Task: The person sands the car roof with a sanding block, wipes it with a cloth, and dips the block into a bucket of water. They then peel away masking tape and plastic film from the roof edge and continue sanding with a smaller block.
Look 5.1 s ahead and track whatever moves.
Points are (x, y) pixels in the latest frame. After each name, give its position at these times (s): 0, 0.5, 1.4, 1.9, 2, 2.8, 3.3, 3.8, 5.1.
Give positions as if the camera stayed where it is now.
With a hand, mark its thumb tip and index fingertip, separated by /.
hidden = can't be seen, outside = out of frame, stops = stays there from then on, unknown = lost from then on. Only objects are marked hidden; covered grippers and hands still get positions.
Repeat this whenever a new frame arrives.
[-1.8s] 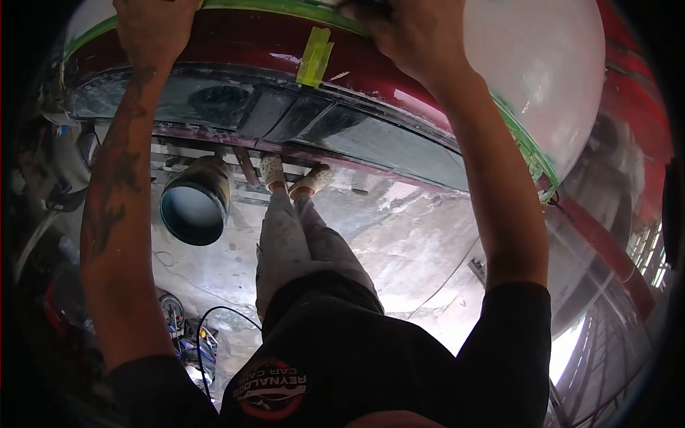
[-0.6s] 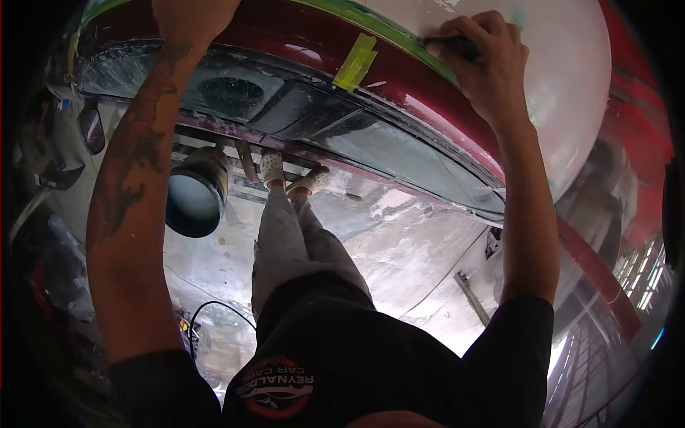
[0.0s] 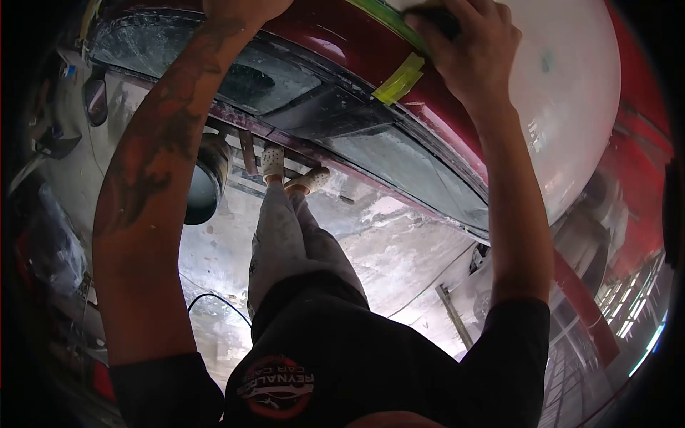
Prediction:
black sanding block: (437, 20) (412, 1) outside (513, 119) (522, 135) (521, 243) (525, 152) (487, 84) hidden
yellow-green cloth: hidden hidden hidden hidden hidden (532, 185) outside outside hidden
right hand: (412, 19)/(423, 2) (387, 2)/outside outside (496, 111)/(500, 101) (501, 121)/(506, 112) (523, 234)/(525, 232) (522, 150)/(525, 144) (481, 85)/(490, 76) (478, 80)/(486, 72)

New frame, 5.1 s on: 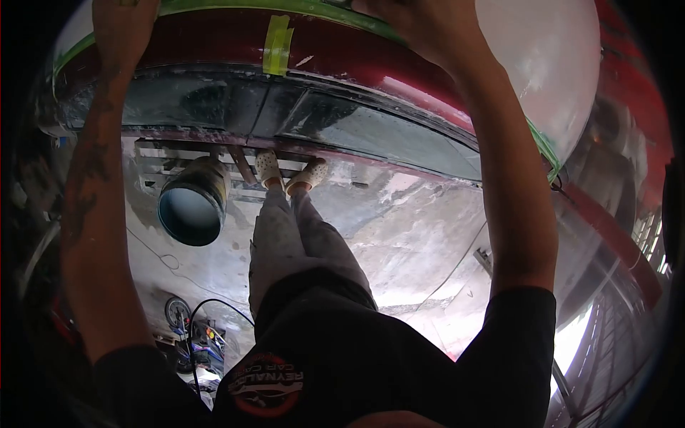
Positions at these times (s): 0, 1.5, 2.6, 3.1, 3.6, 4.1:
right hand: (372, 5)/outside outside outside outside outside outside

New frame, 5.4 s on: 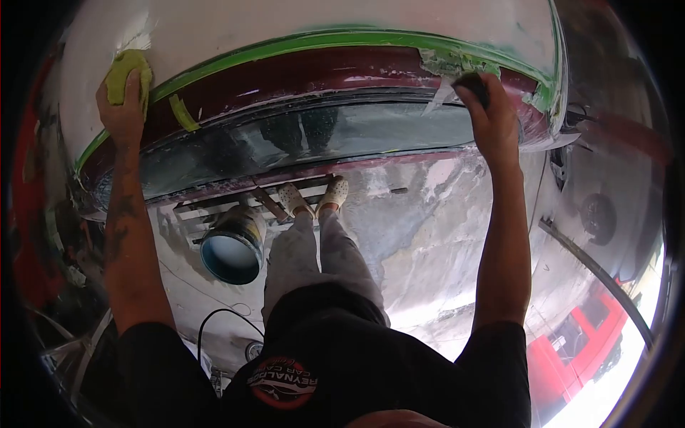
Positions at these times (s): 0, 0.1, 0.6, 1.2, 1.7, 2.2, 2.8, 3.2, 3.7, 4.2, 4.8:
black sanding block: (472, 88) (444, 40) (381, 18) (413, 24) (361, 24) hidden hidden hidden hidden hidden hidden
yellow-green cloth: (130, 77) (129, 77) (129, 78) (129, 78) (130, 75) (132, 78) (133, 75) (133, 79) (131, 91) (131, 94) (129, 99)
right hand: (461, 89)/(468, 80) (435, 43)/(440, 32) (380, 21)/(381, 11) (406, 26)/(405, 11) (351, 29)/(351, 14) (290, 38)/(291, 21) (309, 29)/(312, 15) (293, 34)/(289, 20) (237, 44)/(237, 30) (240, 40)/(241, 27) (199, 57)/(199, 44)

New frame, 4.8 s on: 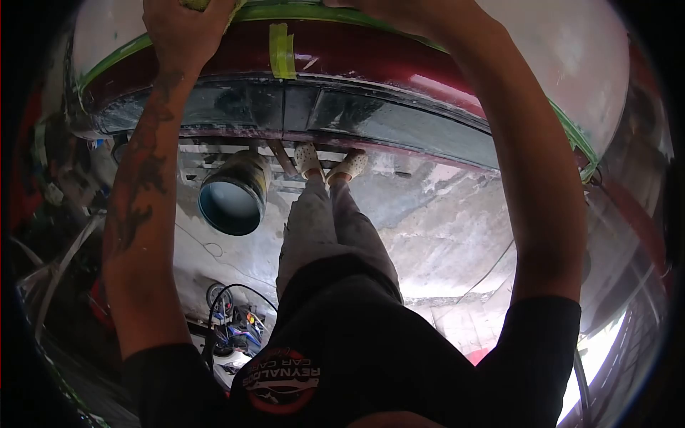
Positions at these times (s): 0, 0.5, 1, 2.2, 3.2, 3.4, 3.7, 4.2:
black sanding block: hidden (379, 1) hidden (458, 8) (440, 5) (437, 5) (525, 103) (570, 206)
yellow-green cloth: (201, 4) (204, 6) hidden hidden hidden hidden (202, 5) outside
right hand: outside (382, 7)/outside unknown

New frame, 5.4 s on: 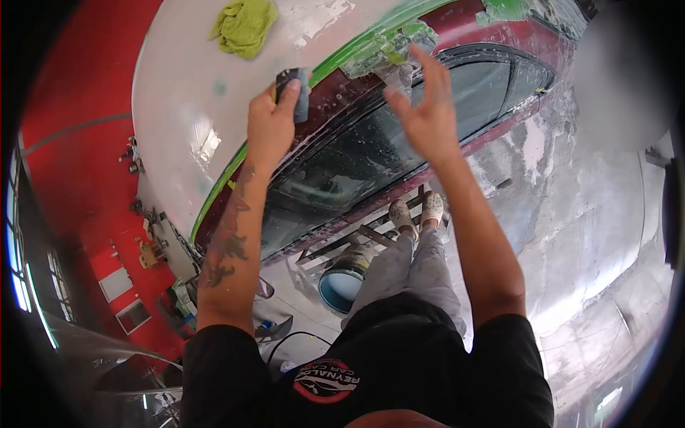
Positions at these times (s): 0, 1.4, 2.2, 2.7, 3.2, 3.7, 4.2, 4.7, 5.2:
black sanding block: (293, 94) (327, 47) (345, 27) (344, 30) (320, 43) (358, 17) (349, 24) (290, 73) (267, 100)
left hand: (300, 83)/(309, 83) (341, 46)/(332, 40) (360, 31)/(354, 22) (364, 32)/(354, 22) (339, 46)/(333, 38) (366, 27)/(358, 17) (359, 32)/(351, 22) (304, 75)/(299, 68) (290, 94)/(283, 89)
right hand: (392, 91)/(407, 50) (452, 5)/(467, 1) (452, 5)/(466, 2) unknown

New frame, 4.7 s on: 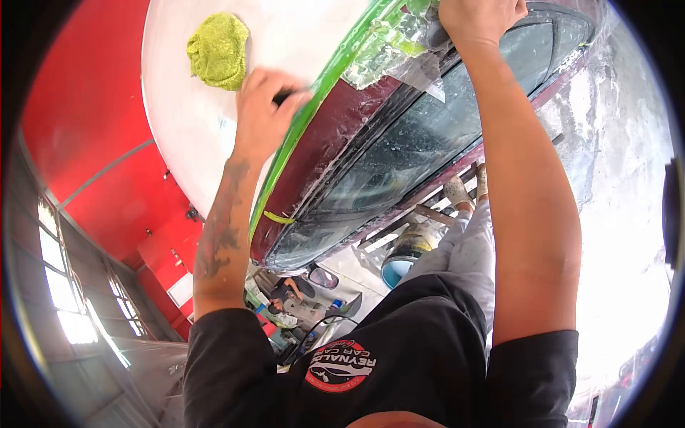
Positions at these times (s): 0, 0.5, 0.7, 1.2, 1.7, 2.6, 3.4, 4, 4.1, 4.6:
black sanding block: (287, 96) (271, 135) (281, 125) (283, 130) (314, 49) outside outside outside outside outside
left hand: (304, 94)/(295, 88) (296, 120)/(286, 117) (298, 111)/(290, 112) (299, 108)/(293, 109) (321, 57)/(311, 47) (359, 11)/outside outside outside outside outside

